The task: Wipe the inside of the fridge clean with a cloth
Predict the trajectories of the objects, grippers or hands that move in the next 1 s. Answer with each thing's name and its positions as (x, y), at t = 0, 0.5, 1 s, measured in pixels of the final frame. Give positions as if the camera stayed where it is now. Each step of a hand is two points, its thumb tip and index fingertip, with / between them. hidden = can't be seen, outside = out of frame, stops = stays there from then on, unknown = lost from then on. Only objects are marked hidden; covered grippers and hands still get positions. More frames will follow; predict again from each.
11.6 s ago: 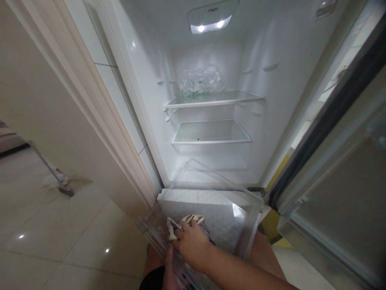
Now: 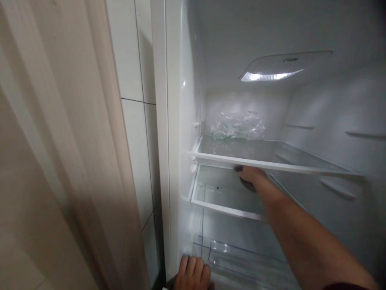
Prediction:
grey and white patterned cloth: (245, 178) (208, 174) (205, 159)
left hand: (217, 277)/(206, 272) (212, 271)/(205, 271) (215, 270)/(204, 270)
right hand: (238, 170)/(240, 169) (205, 166)/(205, 165) (203, 145)/(202, 145)

